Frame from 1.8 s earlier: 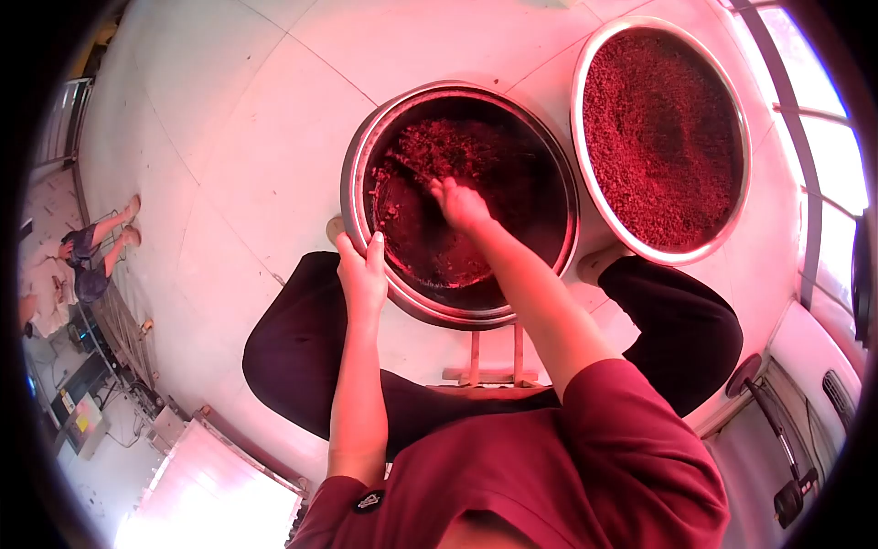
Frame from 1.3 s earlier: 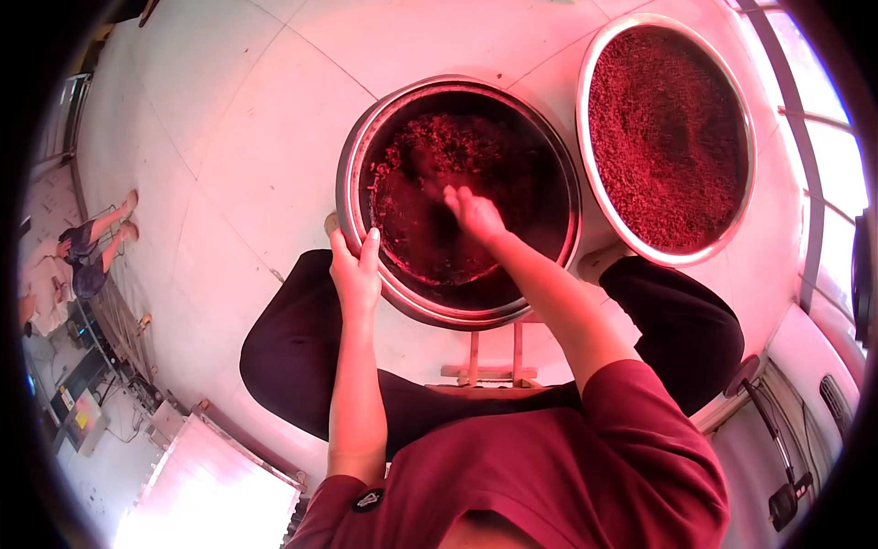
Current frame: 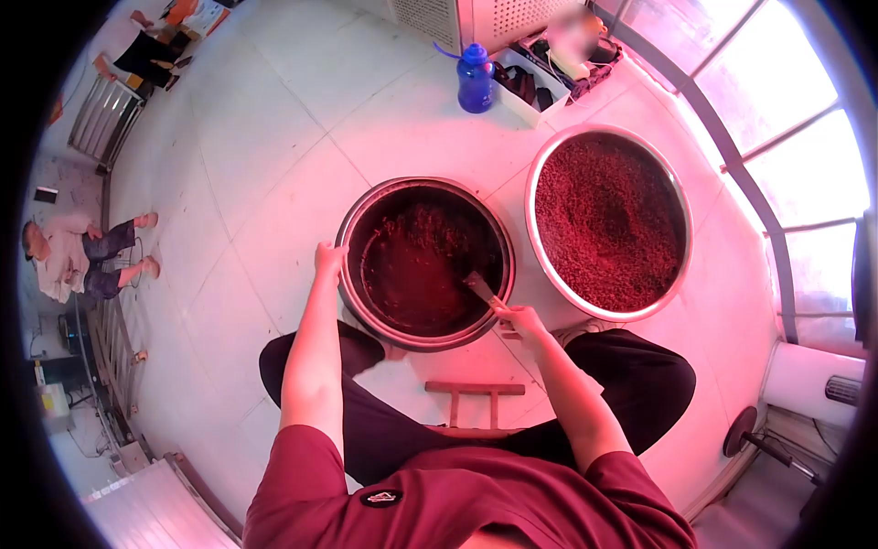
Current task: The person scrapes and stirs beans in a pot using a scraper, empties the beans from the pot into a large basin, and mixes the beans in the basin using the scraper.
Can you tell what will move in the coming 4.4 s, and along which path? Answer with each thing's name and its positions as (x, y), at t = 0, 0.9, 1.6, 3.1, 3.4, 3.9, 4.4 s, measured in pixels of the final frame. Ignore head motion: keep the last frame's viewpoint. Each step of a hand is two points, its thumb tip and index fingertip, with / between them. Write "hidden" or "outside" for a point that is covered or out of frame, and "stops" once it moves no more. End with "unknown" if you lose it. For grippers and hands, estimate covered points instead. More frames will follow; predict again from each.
metal cooking pot with dark interior: (425, 264) (406, 250) (406, 250) (410, 251) (394, 227) (371, 208) (570, 175)
wooden-handled metal scraper: (487, 295) (432, 253) (381, 256) (457, 294) (480, 298) (489, 269) (658, 204)
large steel basin of red beans: (609, 222) (609, 222) (610, 223) (577, 257) stops
left hand: (344, 248)/(331, 242) (426, 254)/(422, 271) (381, 269)/(397, 281) (399, 315)/(405, 322) (355, 270)/(349, 272) (309, 227)/(301, 223) (559, 220)/(544, 204)
right hand: (496, 311)/(499, 316) (436, 271)/(424, 280) (625, 317)/(608, 308) (467, 309)/(462, 323) (492, 311)/(486, 324) (504, 292)/(504, 304) (669, 238)/(666, 233)

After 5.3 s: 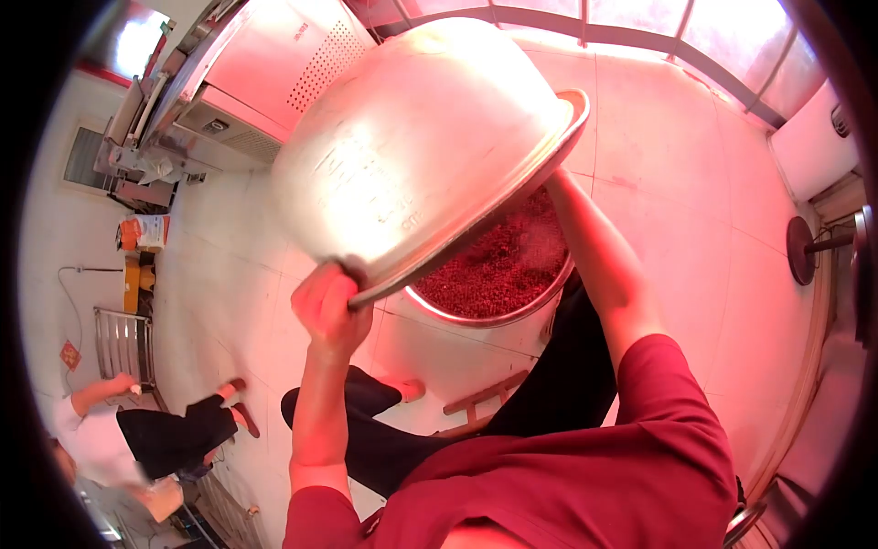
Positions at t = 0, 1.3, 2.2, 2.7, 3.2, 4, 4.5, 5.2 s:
metal cooking pot with dark interior: (428, 158) (391, 166) (386, 184) (374, 203) (352, 224) (341, 229) (349, 207) (365, 191)
wooden-handled metal scraper: hidden (479, 136) (363, 228) (425, 253) (387, 298) (433, 187) (415, 264) (452, 203)
left hand: (363, 269)/(348, 288) (311, 238)/(297, 232) (312, 274)/(293, 258) (308, 283)/(294, 273) (307, 298)/(296, 289) (303, 306)/(293, 298) (316, 287)/(305, 279) (319, 284)/(307, 271)
right hand: (501, 129)/(498, 121) (485, 140)/(495, 134) (370, 228)/(388, 243) (420, 255)/(441, 256) (406, 306)/(405, 296) (437, 196)/(452, 191) (427, 262)/(434, 256) (457, 206)/(465, 202)

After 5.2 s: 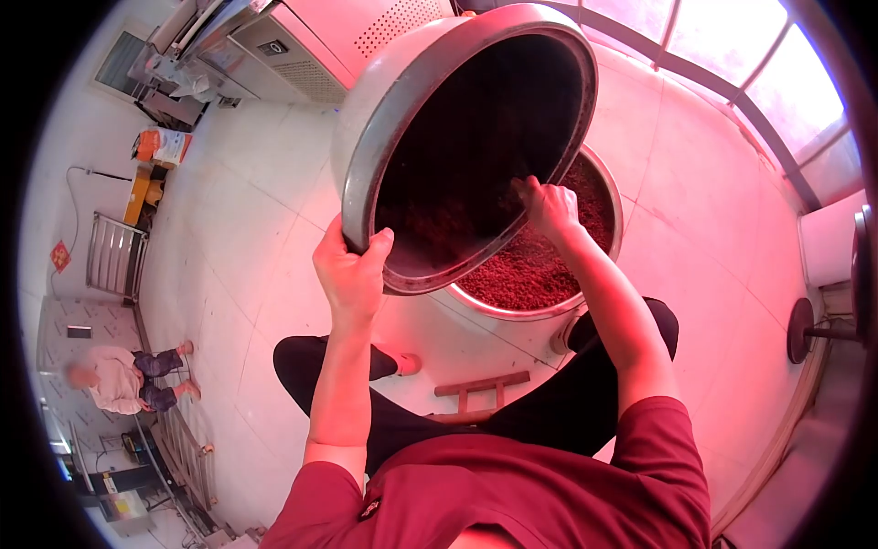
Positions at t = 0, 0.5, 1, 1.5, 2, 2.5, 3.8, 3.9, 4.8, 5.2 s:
metal cooking pot with dark interior: (465, 145) (462, 141) (443, 140) (458, 149) (462, 148) (461, 152) (537, 166) (534, 169) (464, 92) (497, 117)
wooden-handled metal scraper: (519, 187) (535, 167) (508, 172) (492, 203) (483, 210) (484, 225) hidden hidden hidden (578, 101)
left hand: (385, 230)/(373, 212) (381, 224)/(368, 210) (365, 218)/(351, 207) (381, 232)/(368, 212) (388, 225)/(375, 207) (386, 211)/(376, 201) (452, 289)/(438, 316) (454, 285)/(441, 319) (429, 258)/(391, 261) (414, 219)/(381, 189)
right hand: (524, 192)/(531, 190) (538, 169)/(550, 173) (512, 178)/(525, 179) (504, 209)/(502, 198) (492, 214)/(504, 213) (489, 232)/(496, 223) (618, 163)/(622, 157) (614, 154)/(618, 148) (593, 106)/(598, 99) (583, 108)/(596, 102)

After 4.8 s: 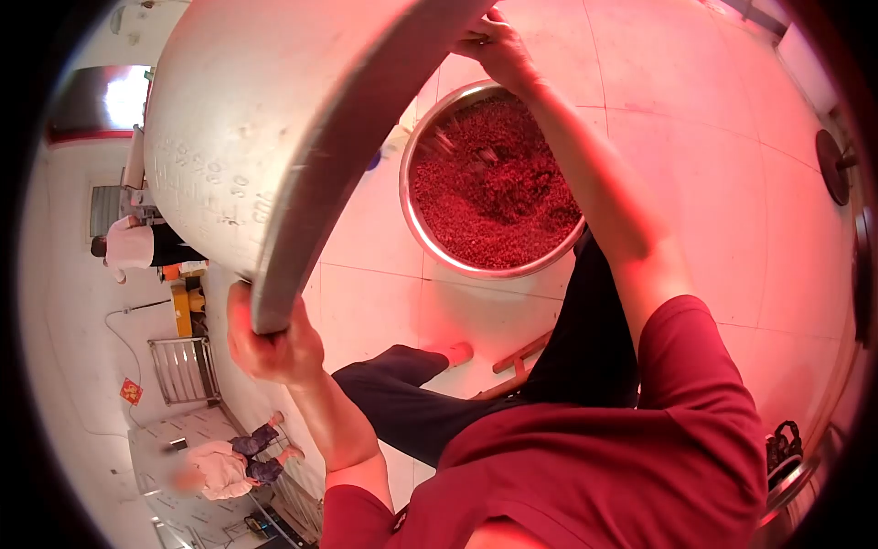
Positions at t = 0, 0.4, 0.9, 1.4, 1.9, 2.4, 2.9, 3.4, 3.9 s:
metal cooking pot with dark interior: (295, 130) (340, 125) (342, 176) (329, 248) (356, 284) (357, 305) stops
wooden-handled metal scraper: hidden (442, 52) (451, 132) (466, 144) (388, 266) (407, 296) (374, 310) (376, 295) (407, 289)
left hand: (281, 270)/(259, 283) (283, 245)/(253, 239) (290, 263)/(274, 258) (316, 304)/(307, 300) (341, 340)/(333, 333) (348, 359)/(339, 349) stops
right hand: (461, 47)/(463, 38) (451, 55)/(460, 42) (453, 129)/(458, 114) (481, 145)/(490, 145) (398, 265)/(406, 267) (413, 293)/(424, 296) (379, 309)/(391, 309) (379, 296)/(392, 296) (411, 289)/(424, 289)

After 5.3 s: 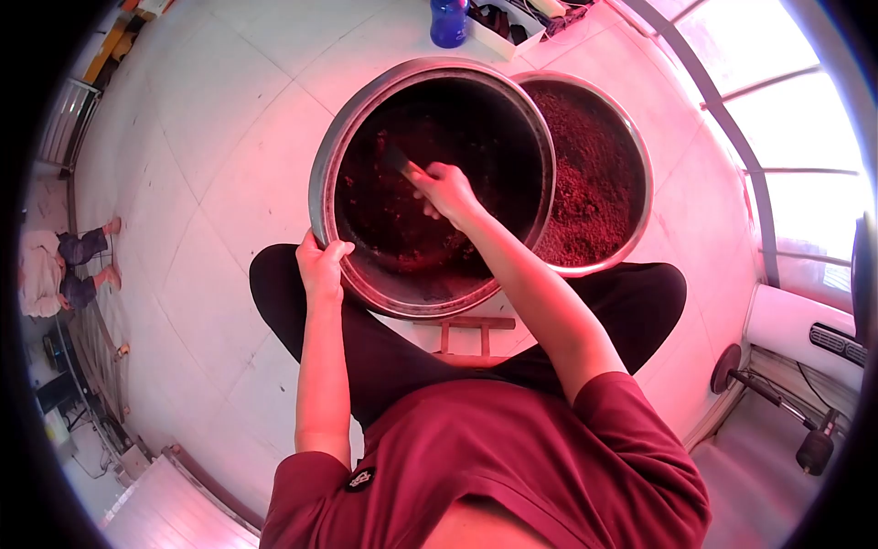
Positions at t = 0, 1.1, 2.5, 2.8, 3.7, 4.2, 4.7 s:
metal cooking pot with dark interior: (432, 188) (447, 192) (417, 181) (434, 184) (461, 179) (454, 174) (462, 168)
wooden-handled metal scraper: (409, 169) (424, 174) (494, 176) (494, 185) (456, 237) (486, 207) (482, 192)
left hand: (346, 245)/(338, 225) (353, 242)/(348, 224) (363, 231)/(356, 209) (375, 233)/(365, 209) (377, 237)/(371, 219) (372, 236)/(365, 220) (380, 236)/(370, 206)
right hand: (413, 174)/(418, 188) (424, 164)/(427, 180) (493, 184)/(494, 174) (495, 190)/(497, 182) (458, 249)/(459, 241) (489, 212)/(492, 215) (479, 197)/(488, 198)

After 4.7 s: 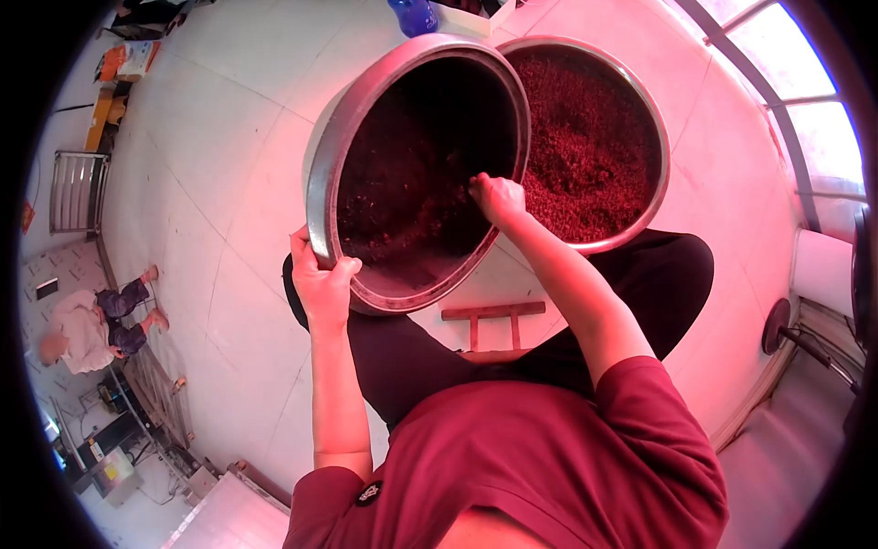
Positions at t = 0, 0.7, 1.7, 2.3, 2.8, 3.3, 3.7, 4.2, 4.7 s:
metal cooking pot with dark interior: (418, 174) (413, 173) (408, 173) (406, 175) (433, 166) (647, 48) (709, 126) (725, 127) (701, 55)
wooden-handled metal scraper: (473, 183) (448, 234) (485, 203) (457, 237) (502, 197) (683, 94) (687, 85) (693, 72) (698, 59)
left hand: (350, 261)/(334, 235) (352, 258)/(331, 231) (343, 254)/(328, 241) (344, 252)/(330, 244) (366, 230)/(349, 213) (569, 198)/(583, 185) (688, 301)/(703, 352) (739, 336)/(748, 397) (680, 231)/(730, 136)
right hand: (470, 189)/(481, 187) (446, 247)/(453, 239) (485, 208)/(497, 208) (462, 239)/(469, 236) (505, 201)/(517, 200) (681, 102)/(681, 92) (692, 105)/(694, 93) (706, 80)/(707, 64) (705, 88)/(707, 75)

